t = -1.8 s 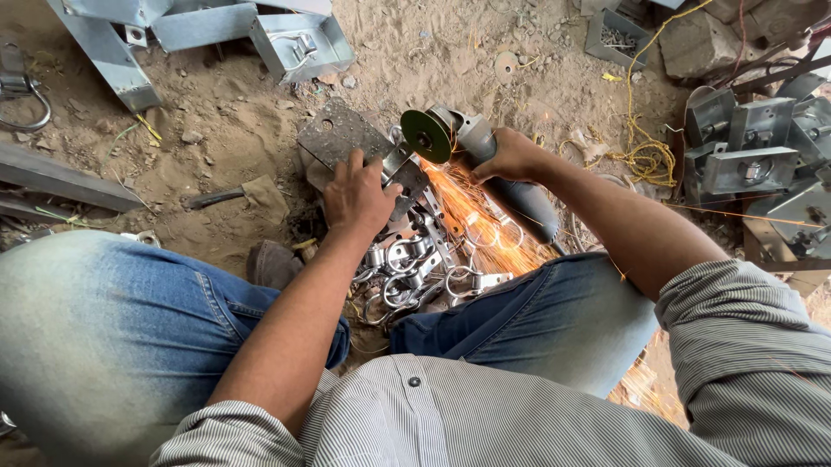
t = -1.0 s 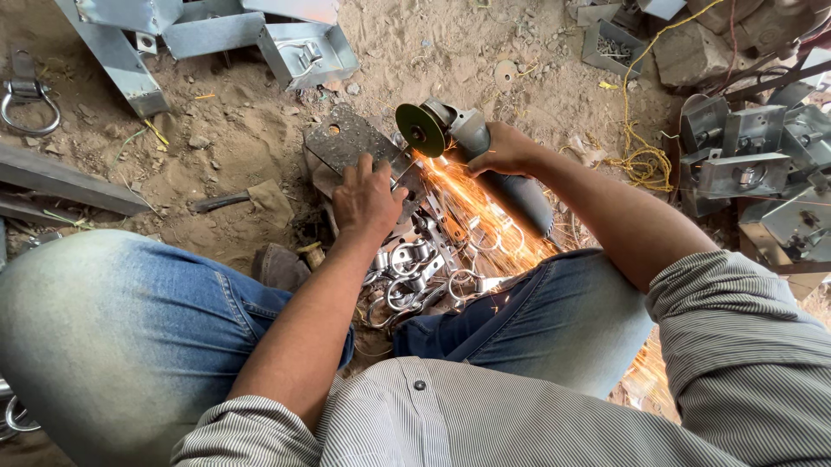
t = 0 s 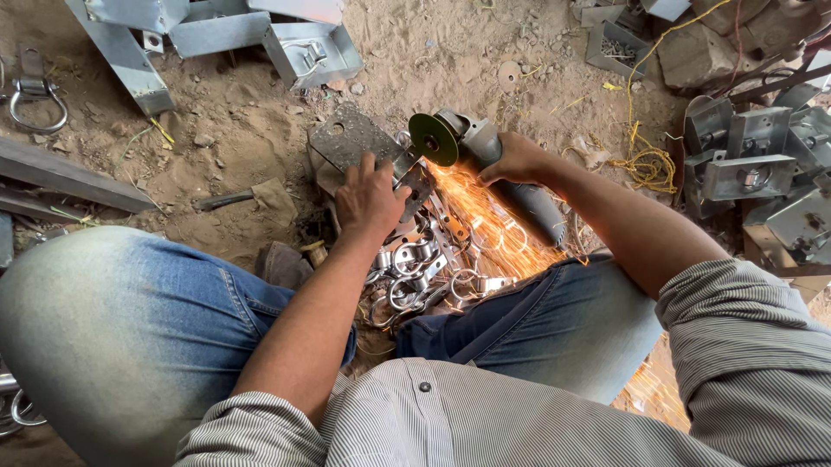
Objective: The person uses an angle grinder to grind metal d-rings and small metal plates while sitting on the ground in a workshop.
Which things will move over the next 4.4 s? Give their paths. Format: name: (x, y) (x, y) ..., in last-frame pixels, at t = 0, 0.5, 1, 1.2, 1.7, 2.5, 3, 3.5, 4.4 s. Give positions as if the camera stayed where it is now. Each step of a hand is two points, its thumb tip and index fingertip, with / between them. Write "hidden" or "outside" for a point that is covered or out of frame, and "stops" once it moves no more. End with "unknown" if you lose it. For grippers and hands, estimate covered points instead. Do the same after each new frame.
angle grinder with green disc: (486, 161) (487, 161) (496, 172) (488, 161) (495, 175) (626, 141) (644, 146) (642, 155) (649, 141)
steel D-ring with mounting strap: (400, 171) (402, 168) (402, 166) (401, 168) (403, 166) (332, 158) hidden hidden hidden
steel D-ring with mounting strap: (380, 265) (380, 265) (380, 265) (380, 265) (380, 265) (380, 265) (380, 265) (380, 265) (391, 238)
left hand: (411, 194)/(389, 165) (411, 193)/(390, 166) (410, 192)/(389, 164) (411, 193)/(390, 165) (412, 192)/(392, 166) (327, 192)/(334, 150) unknown
right hand: (485, 183)/(493, 157) (485, 184)/(491, 155) (492, 191)/(501, 162) (486, 182)/(494, 154) (491, 195)/(501, 168) (617, 140)/(615, 139) (654, 125)/(656, 126) (655, 123)/(655, 122) (654, 118)/(653, 116)

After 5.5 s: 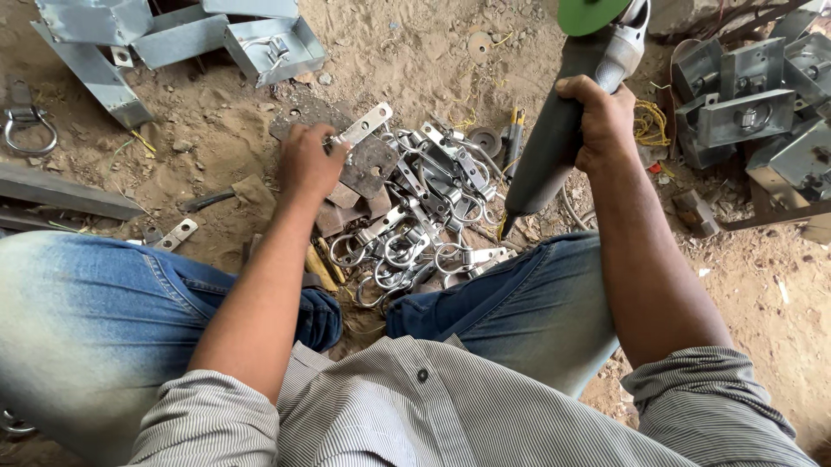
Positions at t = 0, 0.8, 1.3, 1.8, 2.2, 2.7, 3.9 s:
angle grinder with green disc: (574, 99) (456, 107) (444, 131) stops
left hand: (349, 155)/(332, 138) (363, 168)/(330, 136) (359, 163)/(335, 138) (356, 159)/(333, 141) (353, 160)/(333, 143) (359, 166)/(327, 138) (357, 171)/(327, 139)
right hand: (565, 83)/(574, 79) (450, 129)/(456, 98) (442, 151)/(440, 120) (442, 153)/(443, 124) stops

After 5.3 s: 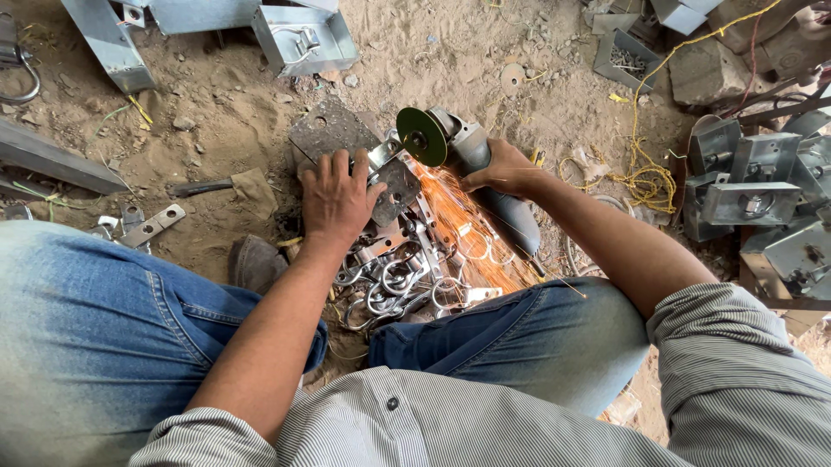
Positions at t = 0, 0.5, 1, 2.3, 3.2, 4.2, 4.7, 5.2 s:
angle grinder with green disc: (471, 165) (471, 165) (476, 169) (463, 151) (465, 148) (466, 153) (467, 150) (482, 173)
right hand: (466, 190)/(474, 160) (466, 185)/(479, 153) (469, 190)/(483, 156) (457, 174)/(472, 138) (457, 171)/(473, 146) (461, 173)/(468, 144) (462, 171)/(468, 148) (479, 194)/(490, 166)

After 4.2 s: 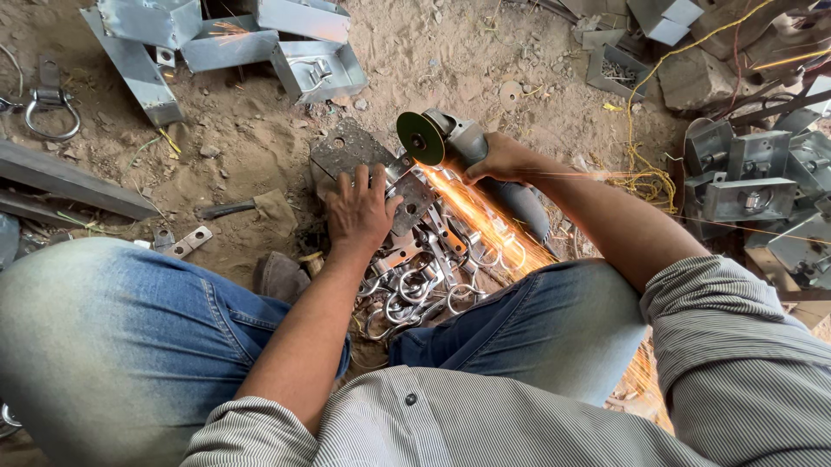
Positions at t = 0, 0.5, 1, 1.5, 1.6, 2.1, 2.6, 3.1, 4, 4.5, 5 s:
angle grinder with green disc: (473, 161) (473, 158) (489, 180) (504, 168) (499, 161) (480, 169) (478, 168) (482, 166) (482, 179) stops
left hand: (400, 199)/(376, 167) (401, 199)/(378, 167) (398, 198)/(375, 165) (393, 190)/(375, 175) (392, 190)/(375, 174) (392, 192)/(377, 178) (394, 192)/(378, 184) (381, 187)/(378, 174) (387, 200)/(372, 170) stops
right hand: (469, 180)/(473, 153) (470, 179)/(474, 156) (487, 200)/(496, 173) (497, 184)/(506, 160) (492, 181)/(499, 154) (478, 188)/(480, 162) (474, 187)/(478, 162) (477, 185)/(483, 156) (479, 200)/(483, 171) stops

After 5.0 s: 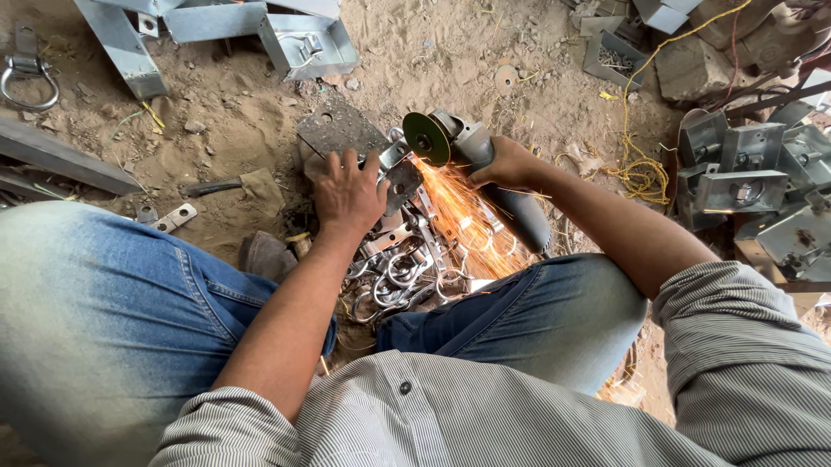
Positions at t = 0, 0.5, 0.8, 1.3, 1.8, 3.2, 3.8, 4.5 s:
angle grinder with green disc: (478, 165) (478, 163) (476, 159) (477, 163) (466, 147) (475, 150) (477, 153) (478, 156)
right hand: (473, 185)/(485, 154) (472, 183)/(486, 152) (470, 179)/(486, 149) (471, 184)/(485, 157) (461, 171)/(473, 141) (471, 171)/(473, 147) (472, 172)/(482, 147) (474, 176)/(486, 154)

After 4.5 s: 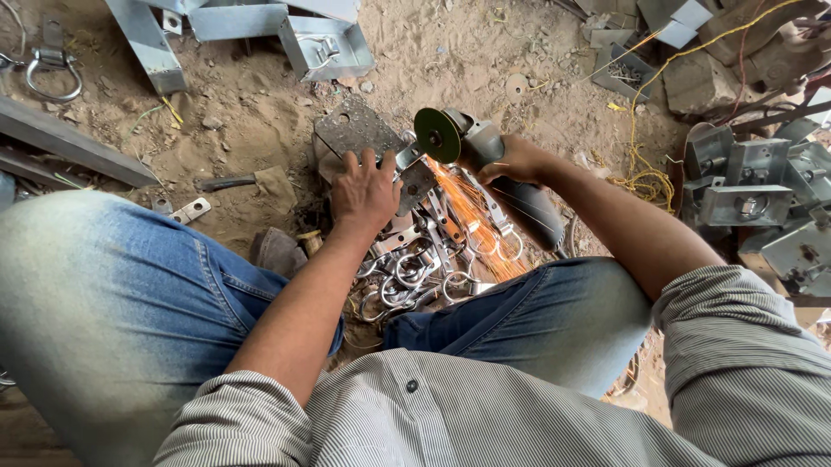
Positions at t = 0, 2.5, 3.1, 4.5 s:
angle grinder with green disc: (488, 161) (615, 170) (622, 166) (641, 155)
steel D-ring with mounting strap: (414, 267) (414, 267) (417, 252) (460, 185)
left hand: (400, 186)/(386, 155) (304, 211)/(292, 146) (407, 269)/(409, 263) (471, 183)/(455, 195)
right hand: (484, 180)/(496, 159) (632, 136)/(646, 132) (639, 132)/(636, 134) (635, 144)/(636, 147)

